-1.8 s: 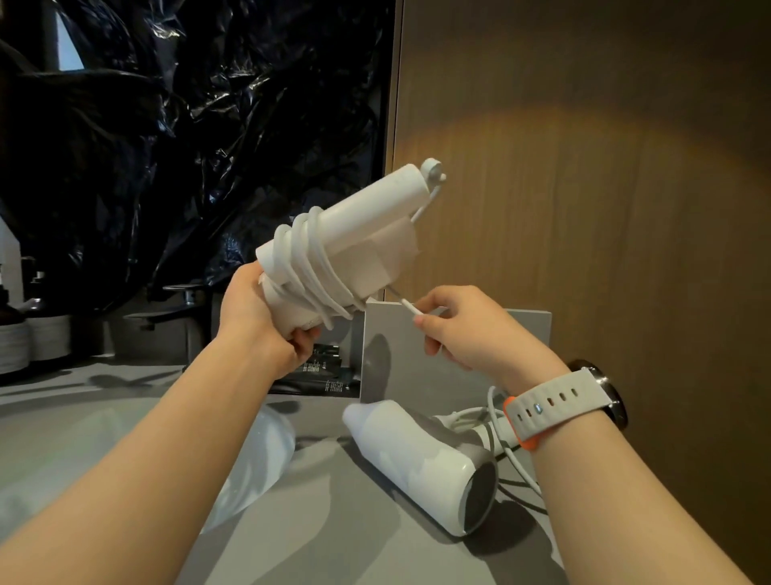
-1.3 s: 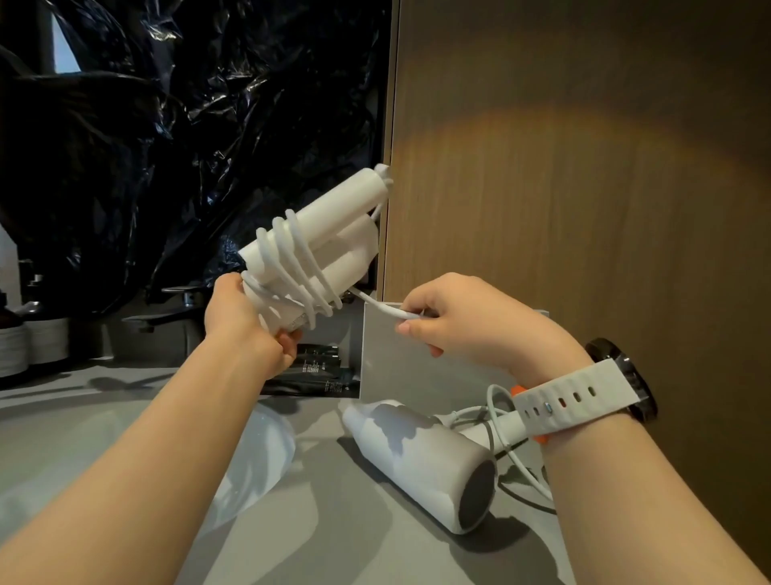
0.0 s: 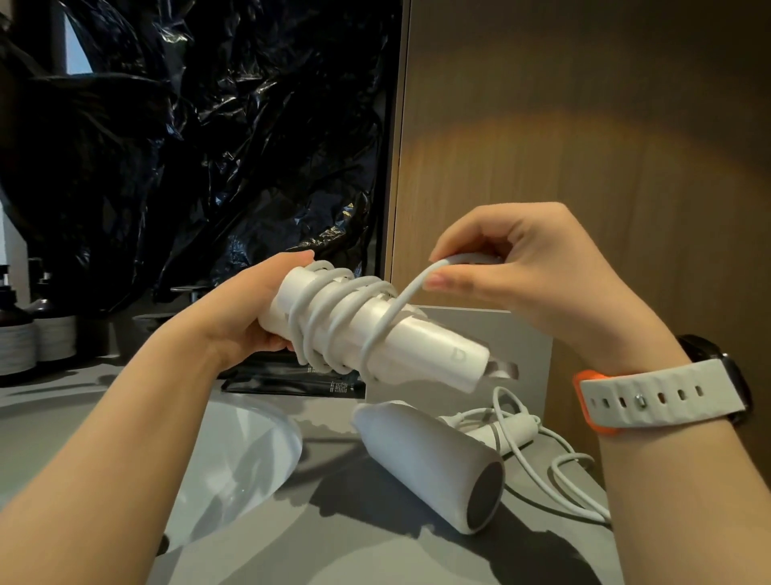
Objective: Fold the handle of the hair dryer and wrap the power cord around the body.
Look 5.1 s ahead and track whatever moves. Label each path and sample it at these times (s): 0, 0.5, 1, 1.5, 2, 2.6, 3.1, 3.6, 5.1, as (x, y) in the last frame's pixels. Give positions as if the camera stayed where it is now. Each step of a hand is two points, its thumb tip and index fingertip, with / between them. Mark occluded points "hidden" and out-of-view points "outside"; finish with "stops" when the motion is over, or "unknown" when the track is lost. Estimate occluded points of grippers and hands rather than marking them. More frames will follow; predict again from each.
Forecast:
white folding hair dryer with wrapped cord: (367, 328) (372, 336) (382, 369) (375, 331) (311, 300) (343, 367) (360, 431) (341, 560) outside
right hand: (419, 284)/(426, 268) (435, 276)/(445, 266) (442, 364)/(435, 366) (407, 377)/(393, 363) (379, 414)/(357, 410) (383, 395)/(410, 386) (416, 380)/(416, 378) (395, 495)/(407, 486) (479, 491)/(467, 504)

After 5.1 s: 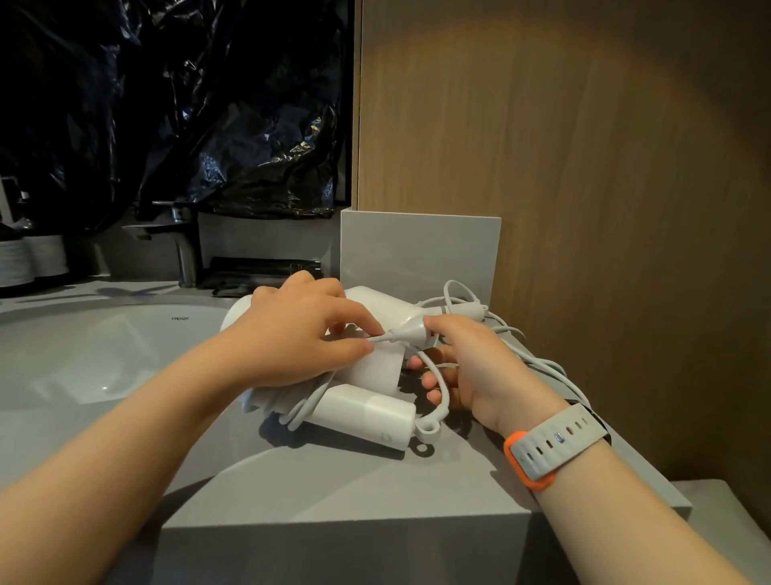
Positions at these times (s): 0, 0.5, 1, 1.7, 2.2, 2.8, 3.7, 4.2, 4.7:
white folding hair dryer with wrapped cord: (337, 386) (333, 391) (331, 390) (331, 387) (330, 391) (339, 392) (344, 394) (348, 372) (342, 359)
left hand: (383, 333)/(391, 331) (376, 335)/(384, 344) (376, 351)/(389, 353) (370, 345)/(366, 346) (369, 341)/(364, 341) (381, 338)/(356, 338) (391, 338)/(362, 332) (355, 325)/(364, 312) (280, 302)/(265, 278)
right hand: (418, 326)/(410, 335) (416, 349)/(420, 345) (410, 365)/(415, 355) (407, 372)/(429, 341) (404, 366)/(417, 344) (408, 358)/(419, 345) (413, 352)/(401, 337) (418, 334)/(414, 315) (419, 338)/(419, 316)

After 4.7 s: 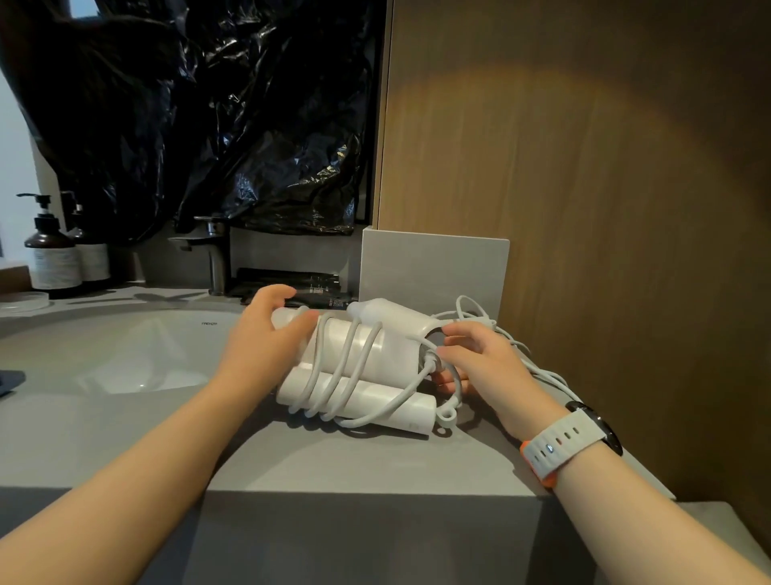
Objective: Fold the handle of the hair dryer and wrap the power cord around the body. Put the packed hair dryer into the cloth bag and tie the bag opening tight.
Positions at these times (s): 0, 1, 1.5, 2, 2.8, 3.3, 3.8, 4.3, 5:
white folding hair dryer with wrapped cord: (355, 368) (391, 375) (468, 382) (443, 371) (390, 339) stops
beige drawstring cloth bag: hidden hidden outside outside outside outside (604, 576) outside outside
left hand: (314, 309)/(300, 288) (328, 325)/(338, 326) (419, 337)/(423, 336) (413, 325)/(423, 328) outside outside outside outside (768, 528)/(756, 534)
right hand: (435, 345)/(435, 326) (485, 356)/(469, 347) (575, 386)/(565, 393) (558, 374)/(539, 365) outside outside outside outside outside

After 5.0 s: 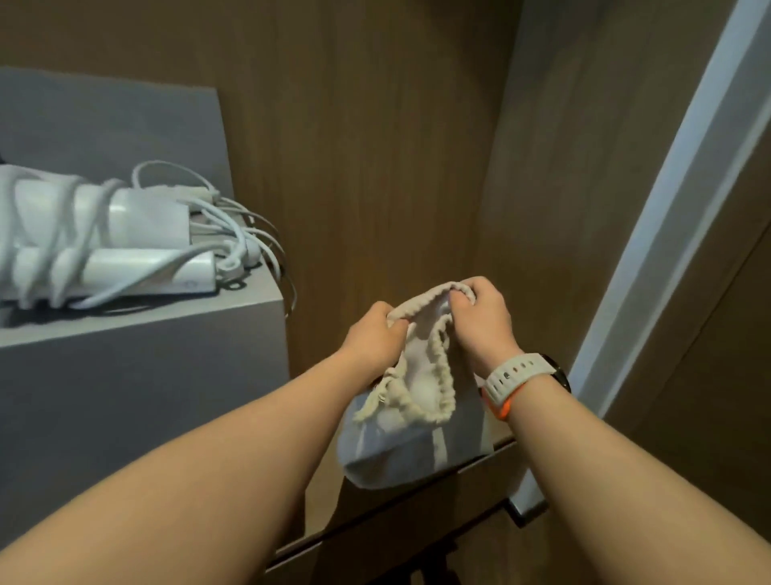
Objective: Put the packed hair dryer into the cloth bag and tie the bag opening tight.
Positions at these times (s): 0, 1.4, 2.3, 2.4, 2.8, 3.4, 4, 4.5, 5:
white folding hair dryer with wrapped cord: (90, 241) (90, 241) (213, 276) (212, 274) (206, 269) (196, 270) (183, 260) (140, 223) (75, 244)
beige drawstring cloth bag: (410, 404) outside outside outside outside outside outside outside outside
left hand: (405, 314)/(400, 321) outside outside outside outside outside outside outside outside
right hand: (457, 287)/(449, 293) outside (24, 265)/(27, 173) (31, 294)/(16, 169) (32, 309)/(41, 171) (14, 307)/(9, 169) outside outside outside

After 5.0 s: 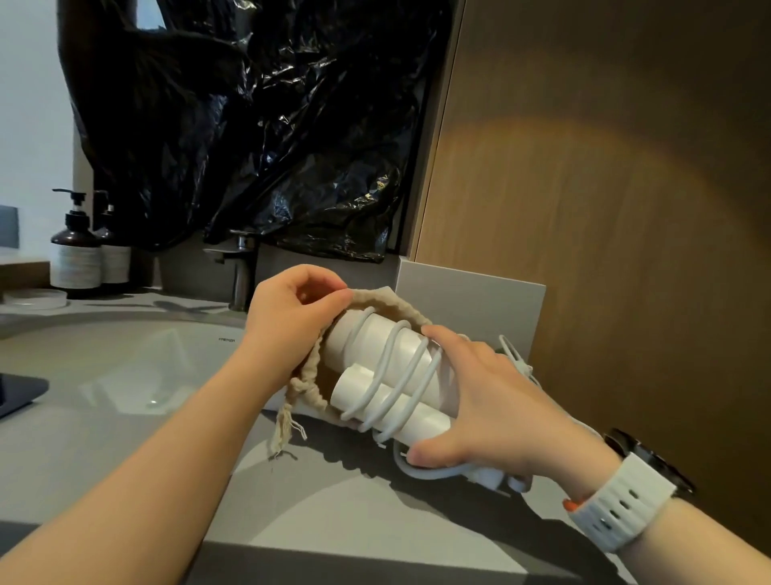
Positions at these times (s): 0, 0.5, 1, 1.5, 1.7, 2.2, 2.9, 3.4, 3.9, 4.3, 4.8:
white folding hair dryer with wrapped cord: (404, 384) (396, 398) (409, 407) (413, 409) (410, 409) (403, 419) (395, 388) (380, 364) (380, 366) (384, 365) (376, 364)
beige drawstring cloth bag: (337, 338) (377, 330) (381, 328) (381, 331) (382, 338) (396, 351) (397, 343) (384, 332) (386, 332) (388, 330) (380, 330)
left hand: (348, 292)/(348, 286) (395, 354)/(403, 338) (396, 371)/(402, 357) (424, 471)/(428, 378) (408, 458)/(421, 386) (402, 534)/(417, 390) (400, 445)/(396, 361) (386, 389)/(360, 329) (378, 377)/(378, 355) (379, 368)/(373, 348) (367, 369)/(347, 345)
right hand: (405, 454)/(416, 322) (370, 441)/(417, 338) (454, 345)/(441, 321) (455, 347)/(439, 354) (465, 346)/(450, 355) (489, 404)/(476, 417) (430, 432)/(449, 371) (412, 360)/(439, 346) (400, 363)/(421, 346) (417, 372)/(435, 375) (404, 366)/(433, 366)

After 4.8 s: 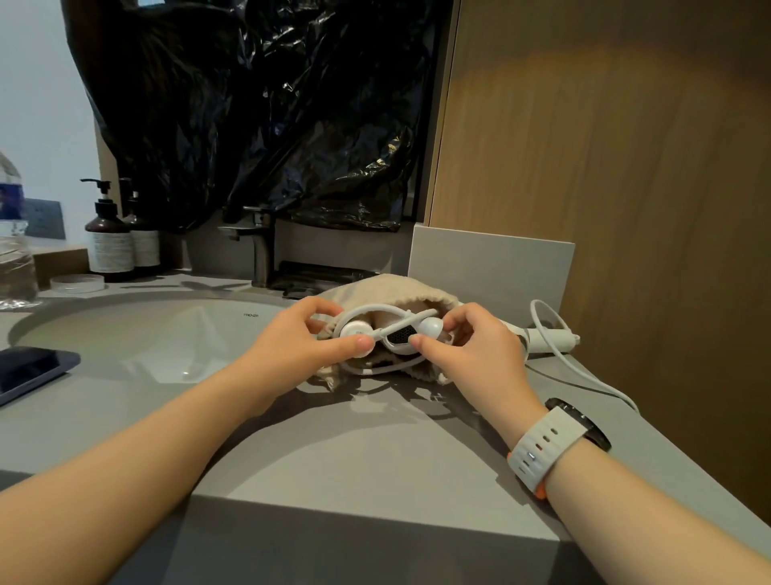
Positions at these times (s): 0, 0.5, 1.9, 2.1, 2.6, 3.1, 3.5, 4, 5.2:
white folding hair dryer with wrapped cord: (385, 332) (372, 251) hidden hidden hidden hidden hidden hidden hidden
beige drawstring cloth bag: (383, 296) (363, 296) (379, 230) (380, 229) (379, 359) (388, 395) (379, 365) (380, 361) (382, 382)
left hand: (371, 335)/(352, 313) (352, 188)/(335, 208) (299, 106)/(295, 78) (297, 100)/(293, 74) (357, 229)/(345, 235) (371, 393)/(369, 348) (357, 386)/(362, 327) (341, 386)/(363, 354) (150, 464)/(177, 443)
right hand: (410, 332)/(440, 331) (396, 207)/(426, 224) (498, 138)/(507, 117) (500, 134)/(499, 121) (512, 208)/(495, 238) (396, 424)/(411, 364) (404, 393)/(405, 338) (412, 399)/(405, 367) (590, 453)/(577, 457)

